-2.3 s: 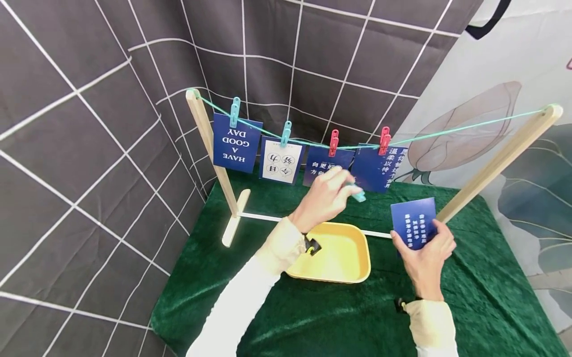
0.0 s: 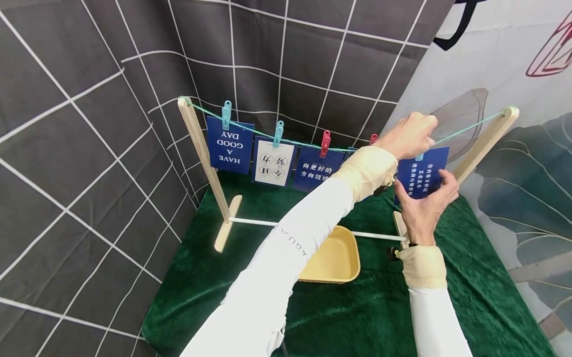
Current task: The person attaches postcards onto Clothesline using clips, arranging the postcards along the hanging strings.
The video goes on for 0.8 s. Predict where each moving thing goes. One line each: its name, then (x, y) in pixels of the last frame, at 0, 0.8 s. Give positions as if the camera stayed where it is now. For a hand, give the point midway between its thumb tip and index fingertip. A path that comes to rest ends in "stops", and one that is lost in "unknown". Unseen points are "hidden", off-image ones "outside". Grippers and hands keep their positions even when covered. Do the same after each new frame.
blue postcard with white Chinese text: (420, 176) (413, 158)
light blue clothespin: (420, 154) (415, 134)
left hand: (440, 138) (428, 126)
right hand: (423, 177) (424, 190)

